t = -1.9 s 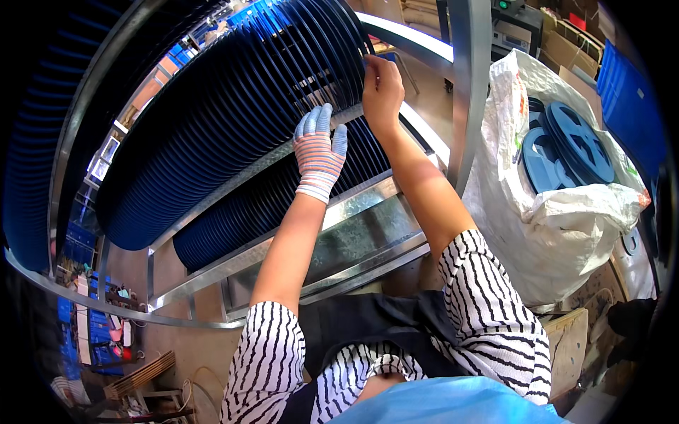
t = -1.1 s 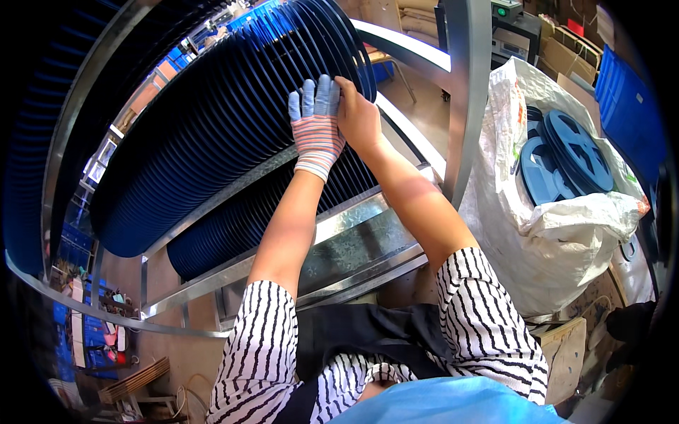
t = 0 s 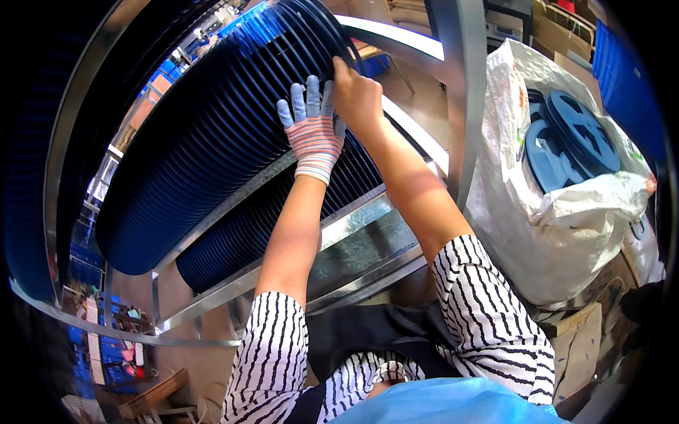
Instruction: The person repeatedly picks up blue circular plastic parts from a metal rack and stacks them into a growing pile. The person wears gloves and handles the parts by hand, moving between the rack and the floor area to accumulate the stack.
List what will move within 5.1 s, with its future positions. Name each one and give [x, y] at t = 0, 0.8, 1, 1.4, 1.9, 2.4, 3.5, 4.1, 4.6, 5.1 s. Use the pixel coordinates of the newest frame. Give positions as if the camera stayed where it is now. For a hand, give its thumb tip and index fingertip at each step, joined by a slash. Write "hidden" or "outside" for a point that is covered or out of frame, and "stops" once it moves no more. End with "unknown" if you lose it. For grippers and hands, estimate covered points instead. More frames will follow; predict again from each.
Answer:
blue plastic reel: [320, 34] [336, 28] [332, 29] [340, 29] [316, 27] [325, 36] [328, 29] [324, 28] [320, 35] [323, 34]
left hand: [342, 117]/[328, 81] [333, 119]/[318, 84] [335, 119]/[321, 84] [333, 120]/[318, 86] [339, 117]/[317, 81] [344, 116]/[322, 82] [342, 120]/[337, 86] [343, 120]/[339, 88] [352, 121]/[335, 84] [352, 126]/[350, 97]
right hand: [336, 81]/[338, 61] [361, 88]/[363, 76] [358, 91]/[360, 81] [367, 92]/[370, 80] [317, 56]/[319, 48] [340, 70]/[335, 58] [349, 80]/[348, 70] [348, 75]/[350, 65] [325, 73]/[331, 63] [357, 76]/[353, 70]

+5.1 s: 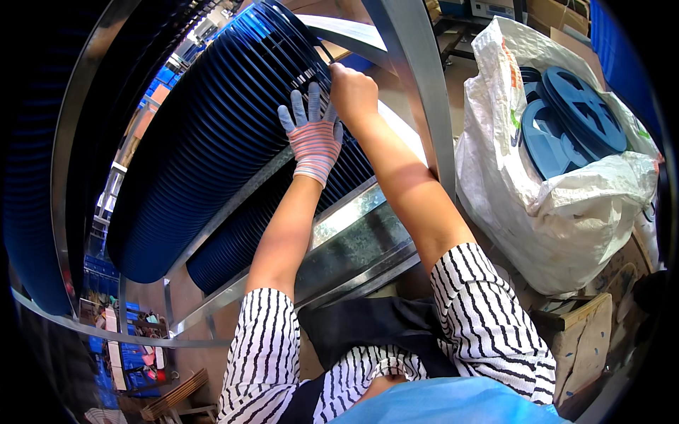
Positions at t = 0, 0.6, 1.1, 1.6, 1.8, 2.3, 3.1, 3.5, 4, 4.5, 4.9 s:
blue plastic reel: [297, 36] [296, 31] [304, 32] [293, 32] [297, 35] [304, 41] [303, 39] [324, 91] [648, 269] [629, 103] [426, 223]
left hand: [339, 123]/[333, 94] [337, 125]/[321, 92] [337, 124]/[327, 89] [339, 121]/[317, 86] [341, 116]/[316, 84] [334, 110]/[306, 80] [339, 111]/[327, 77] [344, 104]/[326, 68] [364, 106]/[342, 72] [353, 105]/[336, 71] [343, 99]/[332, 67]
right hand: [337, 73]/[332, 68] [329, 69]/[328, 58] [343, 78]/[340, 64] [314, 62]/[314, 52] [322, 66]/[321, 57] [328, 64]/[333, 60] [336, 55]/[336, 46] [373, 125]/[370, 107] unknown

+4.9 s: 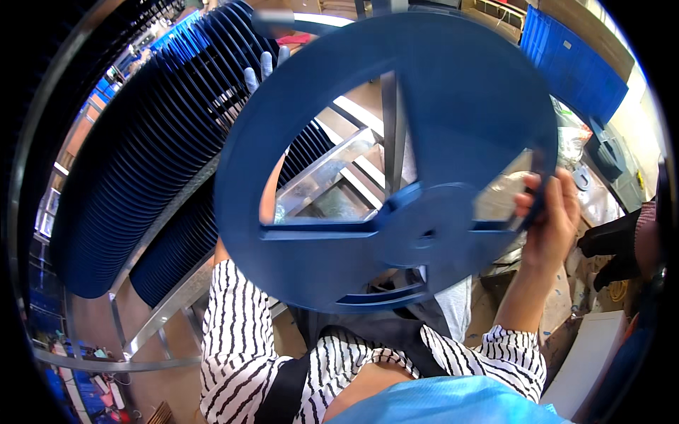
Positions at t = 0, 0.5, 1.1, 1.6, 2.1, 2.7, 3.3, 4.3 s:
blue plastic reel: [398, 175] [405, 40] outside [276, 9] [270, 26] [285, 49] [268, 39] [266, 31]
left hand: [303, 88]/[298, 58] [293, 90]/[289, 62] [295, 99]/[283, 65] [297, 95]/[279, 62] [299, 92]/[276, 61] [276, 86]/[261, 66] [280, 93]/[276, 63] [281, 88]/[271, 57]
right hand: [557, 182]/[547, 169] [439, 109]/[447, 92] [313, 34]/[319, 25] [283, 28]/[287, 22] [279, 51]/[280, 41] [306, 53]/[307, 50] [281, 56]/[283, 48] [284, 57]/[285, 43]

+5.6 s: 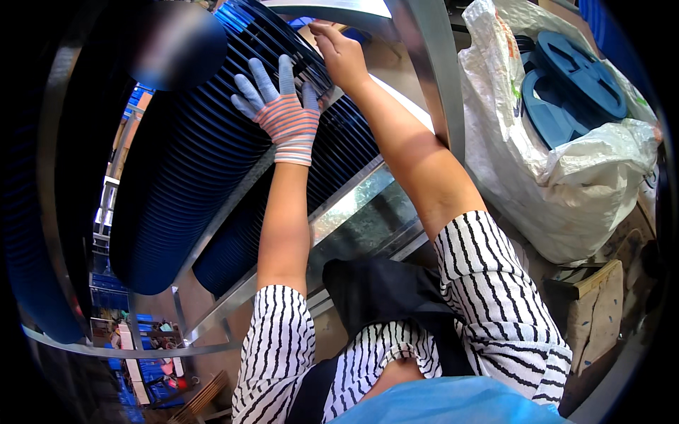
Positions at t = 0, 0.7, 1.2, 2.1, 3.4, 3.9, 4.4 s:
blue plastic reel: [292, 37] [310, 14] stops
blue plastic reel: hidden hidden hidden hidden [423, 117] [347, 24] [414, 46]
left hand: [310, 84]/[289, 55] [347, 144]/[329, 108] [441, 339]/[459, 324] [466, 309]/[471, 294] [332, 130]/[323, 90] [322, 105]/[308, 69] [348, 245]/[335, 212]
right hand: [320, 35]/[312, 24] [441, 279]/[436, 252] [546, 416]/[550, 410] unknown

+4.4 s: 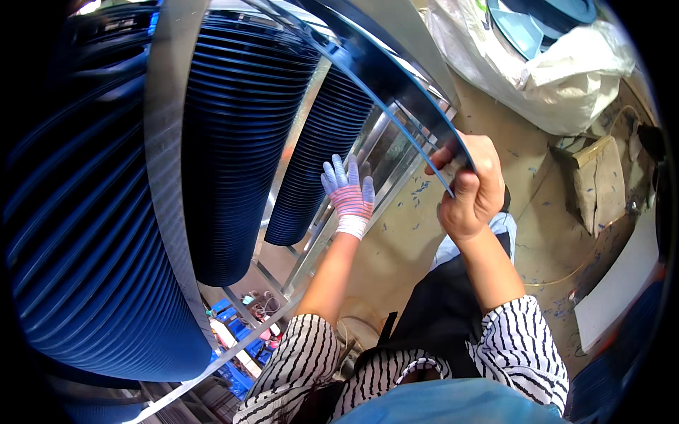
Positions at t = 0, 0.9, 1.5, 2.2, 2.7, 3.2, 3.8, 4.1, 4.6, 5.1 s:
blue plastic reel: [371, 72] [261, 57] hidden hidden [256, 45] [246, 24] [249, 21] [221, 24] [222, 29] [230, 28]
left hand: [371, 177]/[350, 155] [350, 160]/[332, 145] [352, 161]/[338, 147] [355, 162]/[341, 146] [353, 163]/[336, 147] [347, 164]/[330, 150] [321, 85]/[297, 65] [295, 60]/[266, 44] stops
right hand: [454, 173]/[440, 134] [316, 72]/[301, 57] [253, 31]/[248, 22] [262, 37]/[255, 24] [302, 56]/[301, 43] [306, 50]/[296, 40] [292, 37]/[289, 21] [273, 31]/[271, 23] [279, 37]/[273, 25] [304, 44]/[297, 32]

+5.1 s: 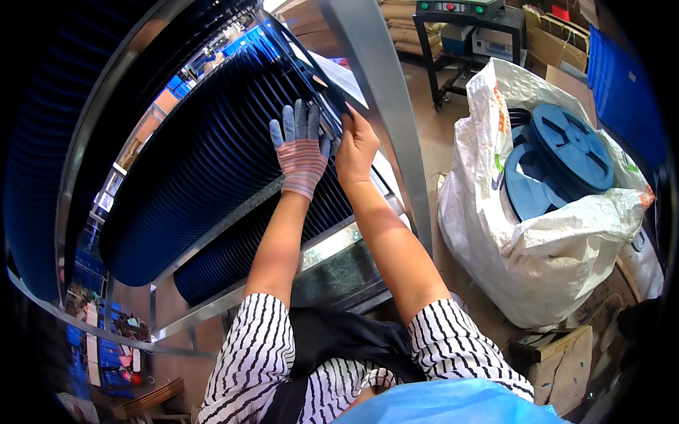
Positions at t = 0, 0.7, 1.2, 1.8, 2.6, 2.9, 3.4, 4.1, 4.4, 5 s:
blue plastic reel: [306, 64] [306, 68] [318, 84] [319, 91] hidden hidden hidden hidden hidden hidden
left hand: [326, 135]/[312, 104] [328, 134]/[309, 105] [324, 128]/[294, 101] [351, 242]/[346, 209] [338, 231]/[336, 202] [391, 359]/[405, 338] outside outside outside unknown
right hand: [343, 117]/[345, 105] [327, 105]/[329, 95] [342, 98]/[341, 95] [353, 97]/[359, 92] [477, 373]/[484, 362] unknown

